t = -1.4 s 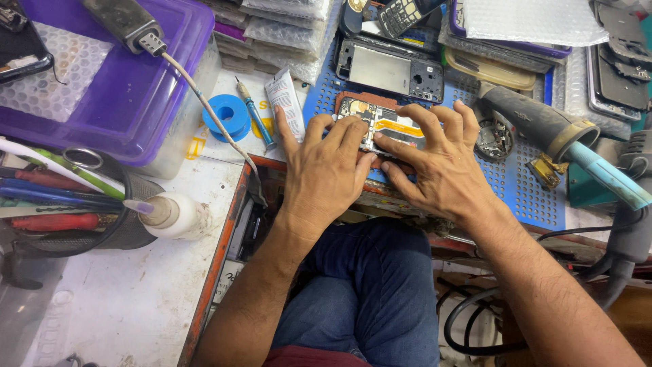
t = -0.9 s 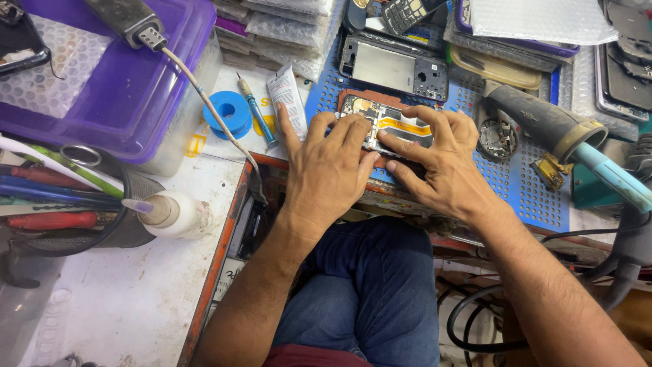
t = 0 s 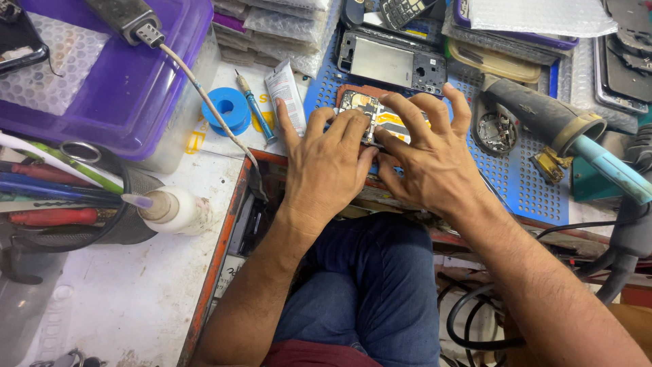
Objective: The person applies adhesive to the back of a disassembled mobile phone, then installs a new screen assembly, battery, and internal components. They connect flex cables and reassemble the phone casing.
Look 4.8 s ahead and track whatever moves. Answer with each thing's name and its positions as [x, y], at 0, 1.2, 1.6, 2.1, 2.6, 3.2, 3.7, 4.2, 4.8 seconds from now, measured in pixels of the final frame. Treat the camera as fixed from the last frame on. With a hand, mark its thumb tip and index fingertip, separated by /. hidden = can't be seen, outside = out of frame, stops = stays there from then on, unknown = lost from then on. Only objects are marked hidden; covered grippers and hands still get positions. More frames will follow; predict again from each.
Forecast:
silver phone battery with yellow edges: hidden hidden hidden hidden hidden hidden outside outside [287, 278]
left hand: [374, 152]/[363, 119] [372, 150]/[374, 124] [373, 155]/[374, 126] [377, 161]/[367, 105] [463, 351]/[482, 346] [378, 332]/[386, 319] [226, 350]/[221, 333] [218, 330]/[207, 316] [388, 352]/[380, 350]
right hand: [384, 164]/[381, 137] [392, 162]/[383, 131] [489, 118]/[512, 46] [521, 145]/[539, 108] [333, 126]/[330, 95] [300, 258]/[288, 243] [258, 249]/[244, 226] outside [337, 295]/[330, 259]

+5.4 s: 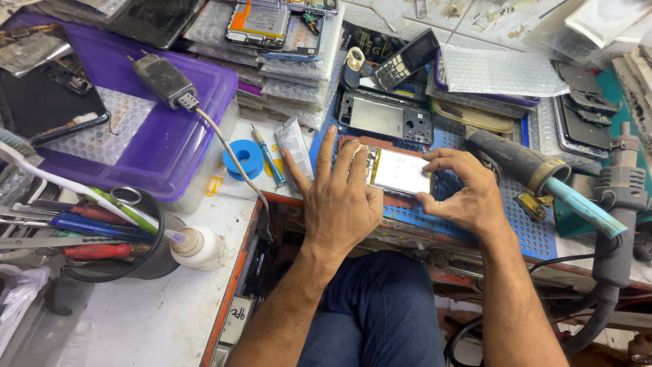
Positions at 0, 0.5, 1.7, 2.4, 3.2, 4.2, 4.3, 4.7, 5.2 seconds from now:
left hand: [366, 184]/[360, 152] [371, 180]/[371, 154] [371, 176]/[372, 156] [372, 175]/[373, 155] [375, 124]/[375, 126] [373, 124]/[374, 126] [374, 123]/[376, 125] [405, 160]/[401, 146] [401, 185]/[401, 174]
right hand: [422, 195]/[431, 170] [420, 197]/[427, 174] [423, 198]/[419, 169] [424, 150]/[424, 139] [403, 125]/[398, 118] [405, 121]/[404, 124] [408, 127]/[404, 127] [418, 156]/[423, 136] [419, 186]/[434, 161]

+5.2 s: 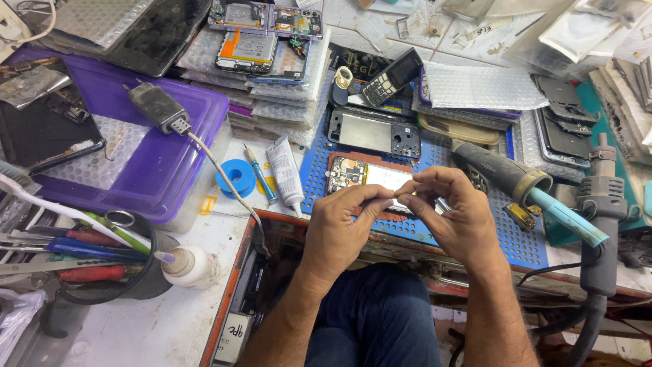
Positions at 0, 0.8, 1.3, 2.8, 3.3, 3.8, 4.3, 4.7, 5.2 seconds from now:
left hand: [388, 201]/[387, 189] [379, 189]/[377, 174] [374, 145]/[378, 145] [377, 149]/[381, 150] [374, 149]/[383, 153] [377, 150]/[385, 151] [376, 151]/[387, 150] stops
right hand: [406, 200]/[419, 176] [408, 184]/[430, 165] [397, 145]/[407, 129] [402, 161]/[390, 127] [400, 160]/[399, 124] [404, 161]/[397, 133] [403, 162]/[395, 131] [404, 161]/[396, 138] [404, 163]/[396, 153]

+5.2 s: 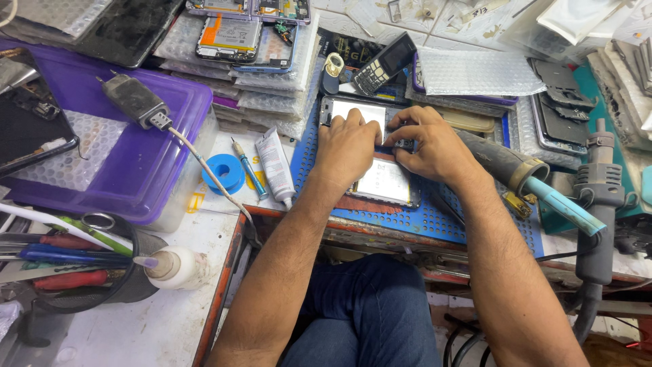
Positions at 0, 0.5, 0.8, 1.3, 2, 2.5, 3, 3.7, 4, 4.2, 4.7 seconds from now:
black phone midframe with silver panel: [369, 116] [369, 116] [370, 117] [375, 120] [370, 137] [370, 188] [392, 120] [364, 121] stops
left hand: [366, 146]/[376, 142] [367, 140]/[378, 141] [369, 141]/[376, 143] [374, 134]/[379, 126] [347, 136]/[330, 112] [338, 217]/[307, 183] [325, 222]/[298, 192] [350, 203]/[329, 176] [346, 195]/[330, 164] [347, 195]/[330, 163] [349, 183]/[337, 159]
right hand: [397, 155]/[388, 144] [395, 151]/[388, 141] [395, 152]/[390, 144] [400, 143]/[399, 134] [412, 159]/[413, 150] [413, 213]/[413, 202] [430, 153]/[433, 145] [413, 140]/[412, 129] [413, 153]/[410, 143] [411, 155]/[413, 147] [360, 160]/[368, 156]

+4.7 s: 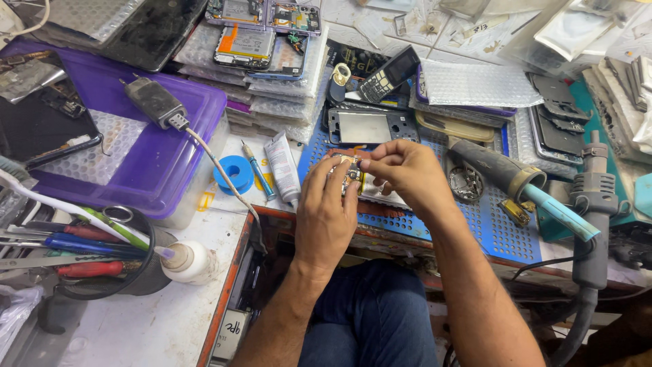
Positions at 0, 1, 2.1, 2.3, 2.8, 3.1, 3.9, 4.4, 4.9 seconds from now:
black phone midframe with silver panel: [372, 127] [372, 127] [372, 127] [372, 127] [368, 129] [382, 140] [366, 246] [364, 261] [361, 259]
left hand: [356, 184]/[346, 160] [353, 174]/[346, 168] [354, 175]/[348, 169] [354, 175]/[347, 169] [350, 185]/[339, 168] [313, 184]/[303, 152] [319, 208]/[381, 193] [324, 244]/[373, 211] [314, 249]/[359, 208]
right hand: [367, 163]/[374, 160] [370, 166]/[367, 158] [369, 175]/[362, 166] [381, 160]/[372, 147] [373, 150]/[366, 142] [391, 165]/[386, 156] [410, 239]/[401, 221] [380, 242]/[386, 224] [384, 250]/[386, 236]

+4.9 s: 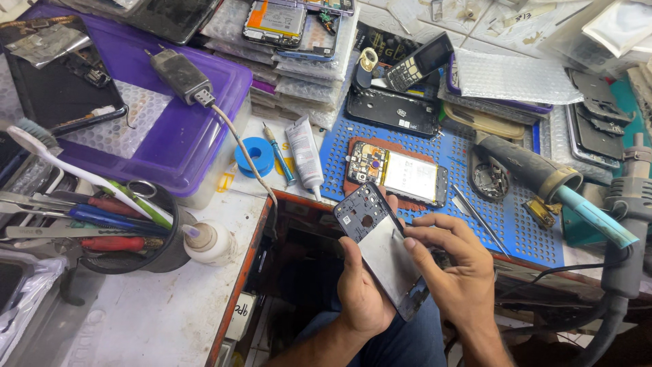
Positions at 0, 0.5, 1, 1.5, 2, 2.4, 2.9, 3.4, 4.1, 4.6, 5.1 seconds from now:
black phone midframe with silver panel: [385, 253] [379, 253] [376, 256] [378, 260] [381, 262] stops
left hand: [337, 238]/[383, 200] [347, 255]/[377, 211] [346, 260]/[376, 213] [351, 265]/[377, 216] [355, 274]/[368, 216] [359, 275]/[369, 219] [360, 274]/[367, 219] [364, 280]/[368, 222] [365, 282]/[367, 224] [361, 277]/[374, 224] [362, 275]/[370, 222]
right hand: [408, 245]/[410, 230] [395, 246]/[402, 235] [397, 246]/[400, 234] [400, 234]/[410, 230] [397, 232]/[405, 228] [401, 230]/[407, 229] [399, 236]/[404, 229] [401, 234]/[409, 229] [401, 240]/[407, 233] [399, 238]/[402, 228] [394, 233]/[402, 225]

